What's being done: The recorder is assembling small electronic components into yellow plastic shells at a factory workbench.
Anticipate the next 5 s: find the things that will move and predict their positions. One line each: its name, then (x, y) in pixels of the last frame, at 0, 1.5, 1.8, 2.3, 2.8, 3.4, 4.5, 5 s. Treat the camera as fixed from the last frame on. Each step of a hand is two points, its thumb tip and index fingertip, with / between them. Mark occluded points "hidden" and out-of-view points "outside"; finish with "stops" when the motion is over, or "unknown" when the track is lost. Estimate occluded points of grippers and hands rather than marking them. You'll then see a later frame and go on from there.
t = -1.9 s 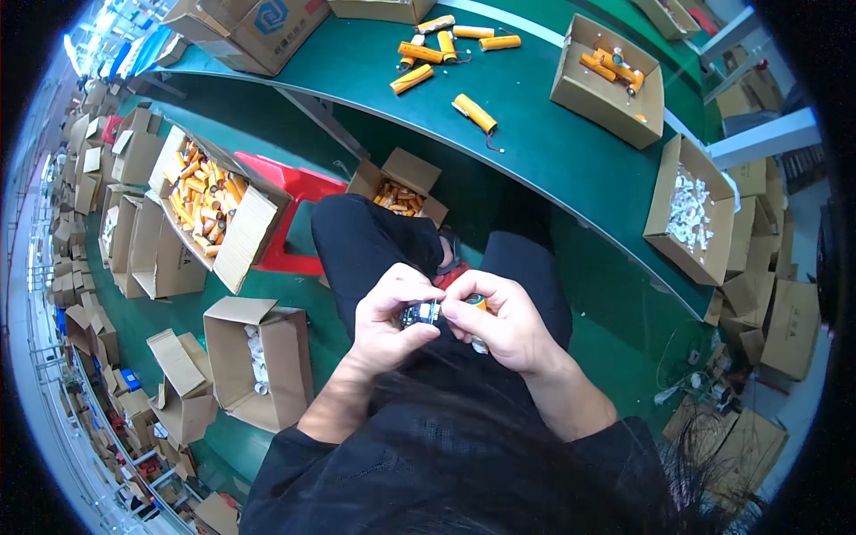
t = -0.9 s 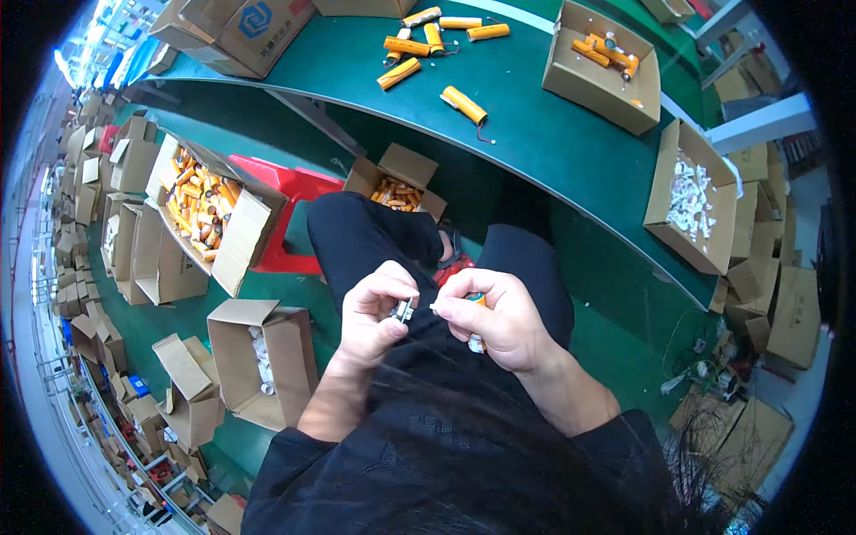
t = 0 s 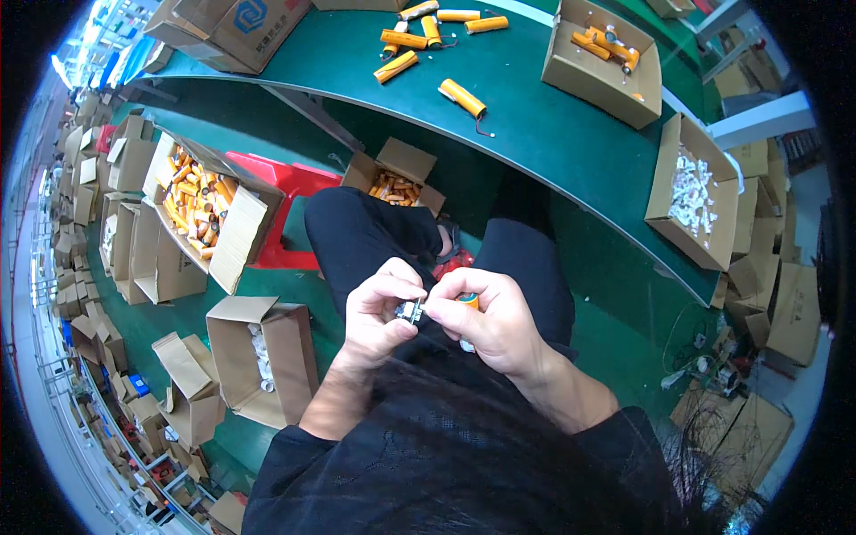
small black circuit board: (409, 312) hidden (407, 304) (411, 304) (410, 305) (379, 255) (386, 283) (390, 275)
orange battery with wire lead: (468, 318) (474, 298) (473, 303) (476, 301) (477, 303) (508, 266) (613, 73) (613, 73)
orange battery with wire lead: (463, 98) (463, 98) (463, 98) (463, 98) (463, 98) (463, 98) (467, 92) (499, 158)
right hand: (434, 308)/(426, 313) (440, 298)/(437, 300) (440, 309)/(435, 313) (445, 303)/(440, 307) (442, 310)/(440, 311) (479, 264)/(474, 261) (492, 108)/(482, 109) (515, 99)/(497, 111)

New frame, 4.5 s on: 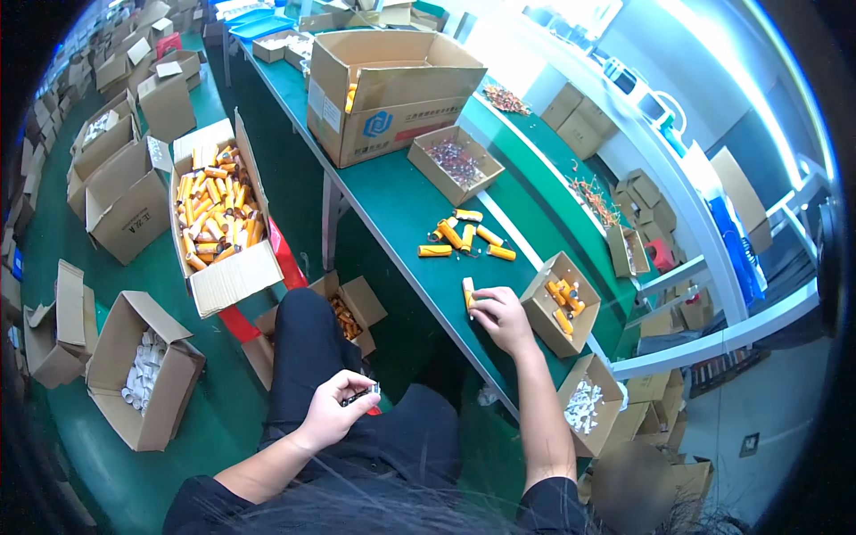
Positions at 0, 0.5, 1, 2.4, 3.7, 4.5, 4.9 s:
small black circuit board: (361, 395) (365, 390) (376, 402) (385, 432) (370, 417) (376, 415) (377, 415)
orange battery with wire lead: (469, 296) (477, 351) hidden (411, 472) (414, 442) (427, 428) (428, 425)
left hand: (373, 398)/(371, 387) (376, 397)/(375, 385) (387, 408)/(388, 391) (389, 453)/(399, 428) (381, 433)/(386, 411) (390, 432)/(394, 412) (388, 429)/(395, 411)
right hand: (479, 314)/(473, 312) (504, 320)/(492, 324) (457, 397)/(443, 390) (405, 438)/(411, 463) (396, 429)/(396, 432) (405, 426)/(406, 424) (404, 424)/(406, 423)

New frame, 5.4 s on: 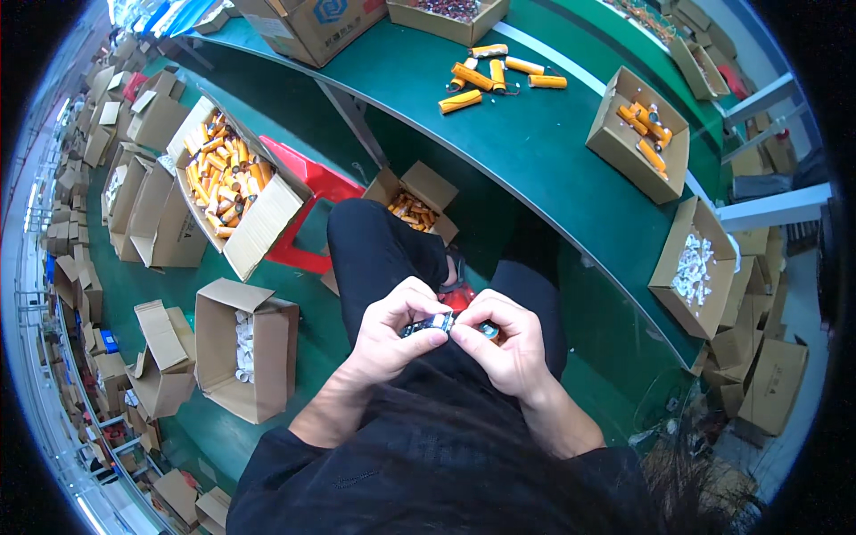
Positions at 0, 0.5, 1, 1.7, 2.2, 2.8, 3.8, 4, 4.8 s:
small black circuit board: (428, 325) (430, 327) (428, 325) (343, 293) (387, 294) (384, 283) (412, 286) (409, 292) (419, 309)
orange battery with wire lead: (488, 332) (490, 333) (491, 330) (431, 236) hidden hidden hidden hidden hidden
orange battery with wire lead: (460, 102) (460, 102) (460, 102) (460, 102) (460, 102) (467, 109) (470, 291) (468, 292) (474, 328)
left hand: (443, 338)/(444, 315) (444, 337)/(443, 317) (442, 337)/(441, 317) (336, 304)/(349, 284) (384, 298)/(391, 285) (391, 293)/(398, 279) (445, 288)/(438, 271) (443, 286)/(438, 273) (455, 313)/(458, 296)
right hand: (457, 336)/(459, 334) (461, 331)/(464, 330) (462, 334)/(464, 332) (429, 224)/(427, 207) (461, 140)/(460, 118) (467, 115)/(476, 104) (476, 309)/(482, 285) (474, 309)/(480, 285) (463, 309)/(451, 303)

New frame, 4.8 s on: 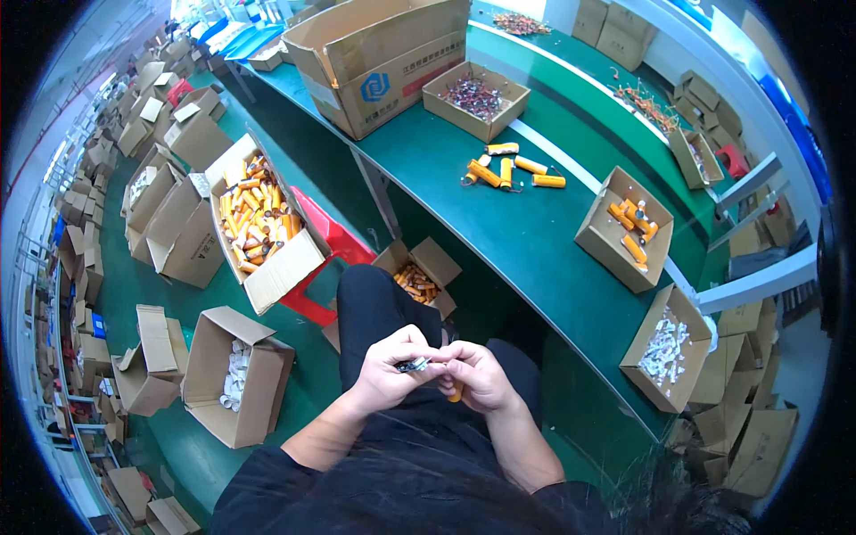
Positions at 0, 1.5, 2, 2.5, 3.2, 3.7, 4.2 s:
small black circuit board: (413, 365) (428, 373) (429, 376) (425, 377) (431, 367) (431, 376) (427, 381)
orange battery with wire lead: (456, 388) (473, 386) stops
left hand: (442, 372)/(447, 359) (433, 387)/(446, 358) (435, 389)/(448, 360) (438, 387)/(440, 358) (431, 382)/(430, 367) (432, 387)/(431, 369) (432, 395)/(429, 376)
right hand: (449, 371)/(440, 365) (447, 378)/(446, 373) (447, 380)/(447, 376) (447, 381)/(447, 375) (448, 371)/(449, 361) (449, 380)/(454, 376) (450, 385)/(453, 379)

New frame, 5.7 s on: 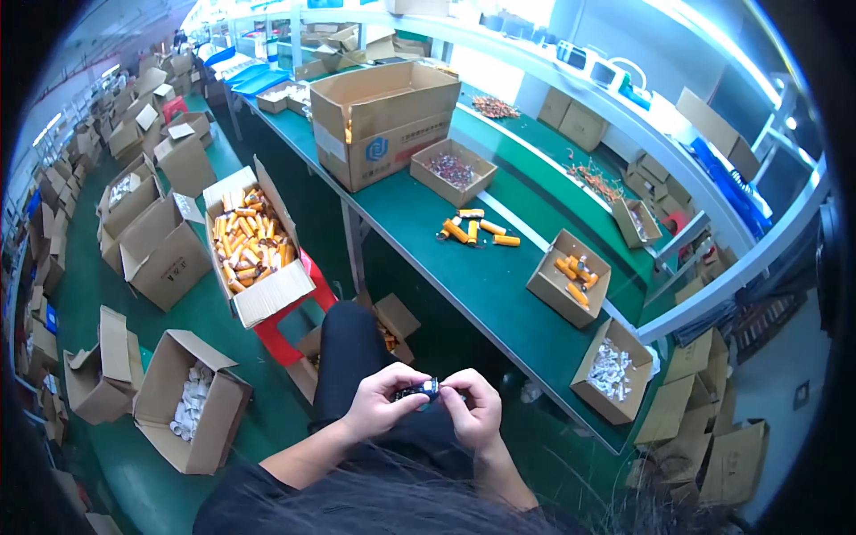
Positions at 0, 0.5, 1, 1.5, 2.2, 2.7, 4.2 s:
small black circuit board: (420, 391) (415, 411) (416, 406) (311, 322) (300, 267) (583, 307) (508, 254)
orange battery with wire lead: (455, 231) (455, 231) (455, 231) (455, 231) (455, 231) (457, 229) (539, 285)
left hand: (426, 398)/(431, 383) (413, 424)/(420, 410) (414, 413)/(423, 393) (326, 339)/(339, 302) (285, 268)/(297, 244) (577, 305)/(594, 305) (529, 279)/(531, 266)
right hand: (448, 391)/(446, 387) (435, 422)/(434, 420) (446, 416)/(444, 414) (449, 349)/(449, 344) (434, 269)/(433, 263) (458, 242)/(460, 225) (544, 286)/(537, 277)

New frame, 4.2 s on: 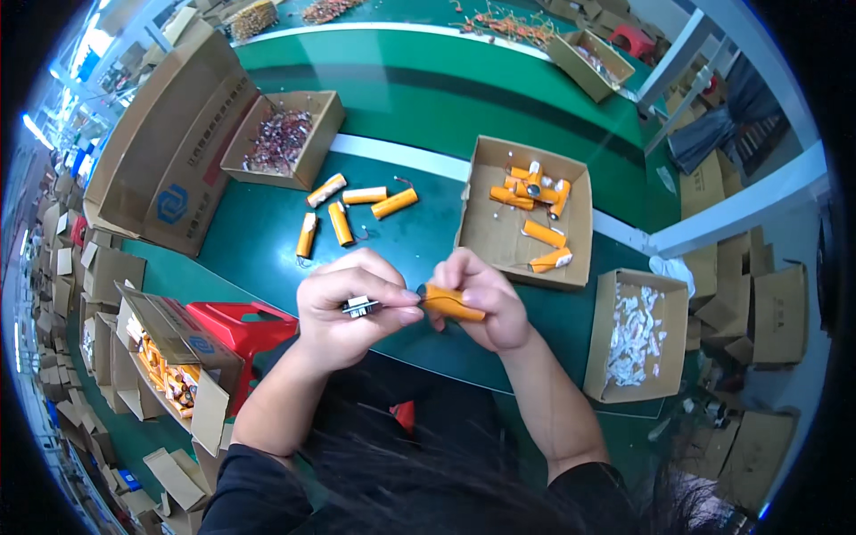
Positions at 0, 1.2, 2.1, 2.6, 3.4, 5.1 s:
small black circuit board: (358, 306) (413, 298) (441, 296) (439, 298) (438, 300) (411, 287)
orange battery with wire lead: (452, 304) (450, 330) hidden hidden hidden (462, 312)
left hand: (421, 324)/(412, 306) (426, 312)/(443, 279) (431, 300)/(455, 294) (430, 302)/(452, 296) (431, 306)/(451, 296) (430, 303)/(433, 272)
right hand: (463, 298)/(447, 278) (450, 298)/(443, 291) (457, 305)/(469, 302) unknown

